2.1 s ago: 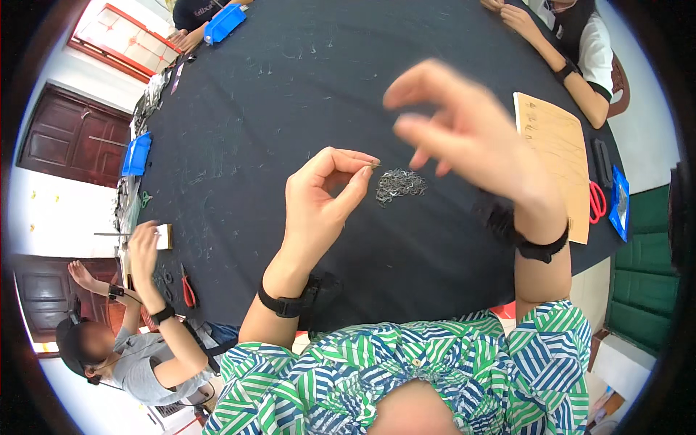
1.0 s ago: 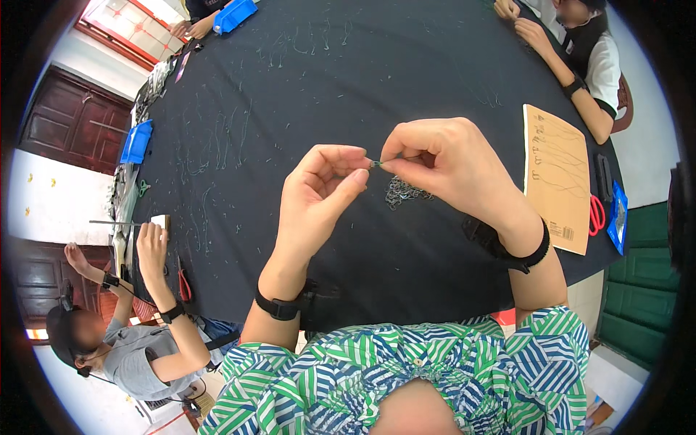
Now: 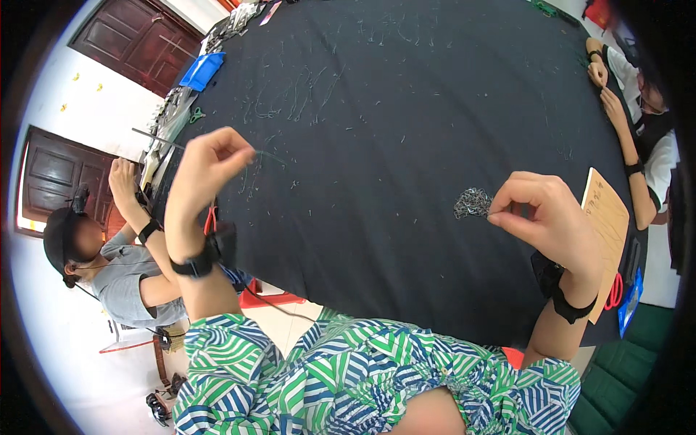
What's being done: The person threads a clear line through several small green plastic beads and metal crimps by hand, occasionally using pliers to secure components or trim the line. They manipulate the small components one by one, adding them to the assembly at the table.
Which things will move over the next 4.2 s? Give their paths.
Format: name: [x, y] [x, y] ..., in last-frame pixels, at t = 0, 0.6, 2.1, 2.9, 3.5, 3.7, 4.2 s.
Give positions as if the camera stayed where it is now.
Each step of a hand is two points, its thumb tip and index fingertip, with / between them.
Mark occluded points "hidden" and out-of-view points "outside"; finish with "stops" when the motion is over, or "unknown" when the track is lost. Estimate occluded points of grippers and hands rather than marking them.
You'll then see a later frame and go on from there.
green line with tied hook: [264, 154] [223, 182] [261, 169] hidden hidden hidden hidden
thin green line: hidden hidden hidden [488, 173] [417, 192] [351, 182] [375, 190]
left hand: [249, 153]/[245, 156] [220, 168]/[220, 172] [400, 264]/[414, 239] [420, 223]/[437, 202] [354, 181]/[353, 172] [432, 209]/[449, 191] [454, 215]/[450, 217]
right hand: [500, 220]/[503, 214] [507, 207]/[510, 205] [558, 151]/[559, 148] [456, 261]/[460, 257] [481, 211]/[483, 205] [472, 216]/[475, 213] [474, 222]/[477, 218]

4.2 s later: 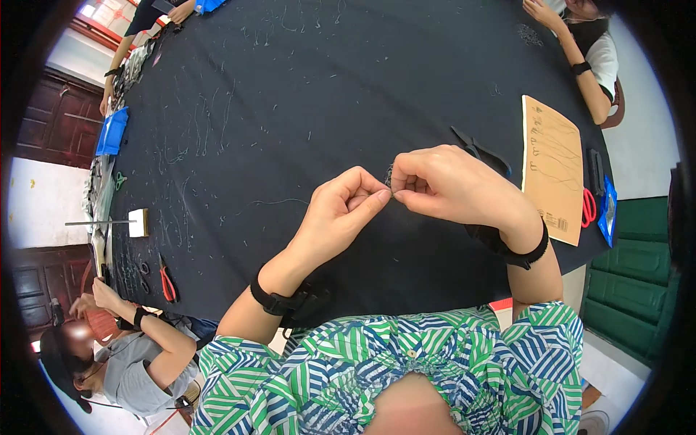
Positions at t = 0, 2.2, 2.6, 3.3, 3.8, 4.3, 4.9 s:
small metal fishing hook: hidden [421, 167] [403, 184] [386, 180] [384, 175] [386, 182] [386, 183]
left hand: [383, 195]/[380, 198] [372, 175]/[373, 180] [377, 175]/[379, 179] [375, 174]/[377, 180] [372, 173]/[374, 180] [378, 178]/[383, 184] [375, 184]/[380, 190]
right hand: [406, 195]/[409, 189] [428, 165]/[430, 163] [408, 184]/[412, 189] [395, 183]/[400, 182] [396, 181]/[402, 177] [398, 187]/[405, 182] [402, 186]/[405, 180]

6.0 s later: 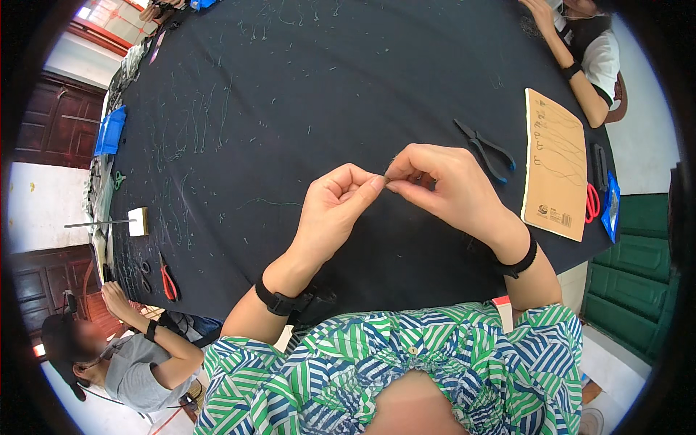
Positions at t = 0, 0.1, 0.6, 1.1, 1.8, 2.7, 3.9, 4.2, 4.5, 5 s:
thin green line: [287, 203] [287, 204] [287, 203] [285, 204] [387, 152] [430, 135] [393, 162] [393, 168] stops
small metal fishing hook: [386, 181] [387, 180] [388, 180] [387, 181] [387, 150] [352, 149] [379, 163] [388, 172] stops
left hand: [380, 180]/[380, 189] [379, 180]/[380, 188] [381, 181]/[381, 187] [379, 182]/[377, 187] [378, 148]/[382, 158] [345, 149]/[344, 155] [372, 161]/[372, 161] [380, 174]/[382, 173] [382, 175]/[383, 175] [386, 177]/[385, 177]
right hand: [397, 187]/[400, 179] [399, 186]/[404, 179] [402, 185]/[407, 180] [401, 184]/[405, 175] [391, 190]/[371, 163] [483, 100]/[471, 103] [412, 149]/[410, 151] [407, 167]/[408, 164] stops

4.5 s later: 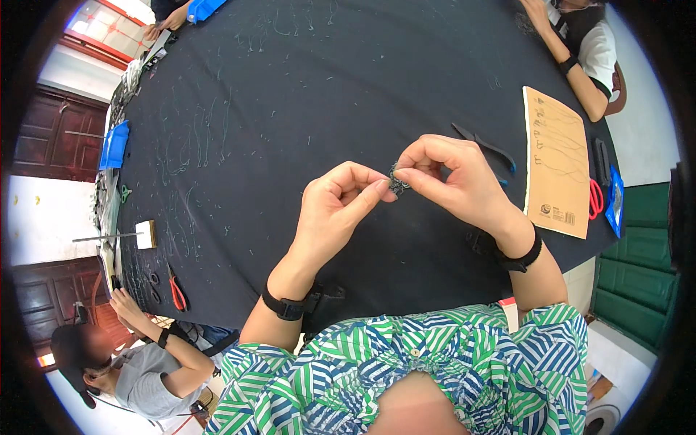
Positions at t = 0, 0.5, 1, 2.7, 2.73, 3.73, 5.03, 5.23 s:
thin green line: [393, 177] [392, 179] [394, 183] [388, 185] [388, 186] [389, 185] [368, 177] [373, 178]
small metal fishing hook: [388, 182] [390, 182] [390, 186] [386, 184] [386, 184] [385, 185] [364, 169] [364, 168]
left hand: [381, 183]/[383, 183] [385, 185]/[385, 185] [383, 188]/[382, 192] [381, 185]/[379, 190] [382, 185]/[379, 190] [382, 187]/[375, 193] [359, 170]/[355, 176] [362, 172]/[357, 179]
right hand: [404, 176]/[406, 172] [404, 179]/[405, 176] [409, 185]/[412, 181] [402, 194]/[396, 171] [400, 197]/[393, 173] [400, 184]/[401, 181] [382, 188]/[385, 192] [387, 186]/[394, 186]

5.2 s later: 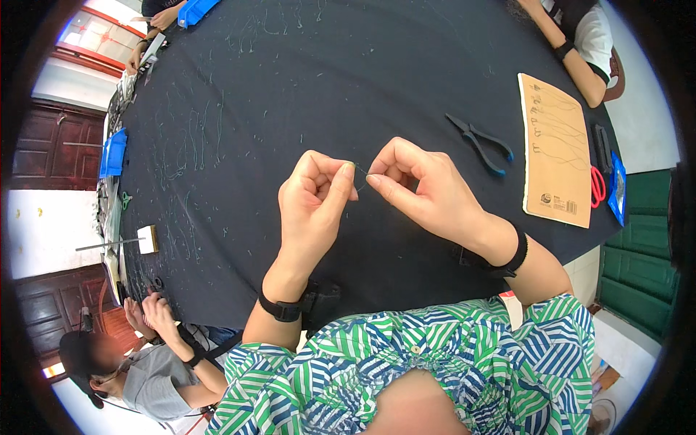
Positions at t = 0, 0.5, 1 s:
small metal fishing hook: [353, 164] [374, 183] [357, 169]
left hand: [351, 168]/[347, 175] [368, 187]/[360, 193] [352, 175]/[345, 179]
right hand: [377, 181]/[384, 180] [379, 175]/[382, 171] [367, 194]/[383, 197]

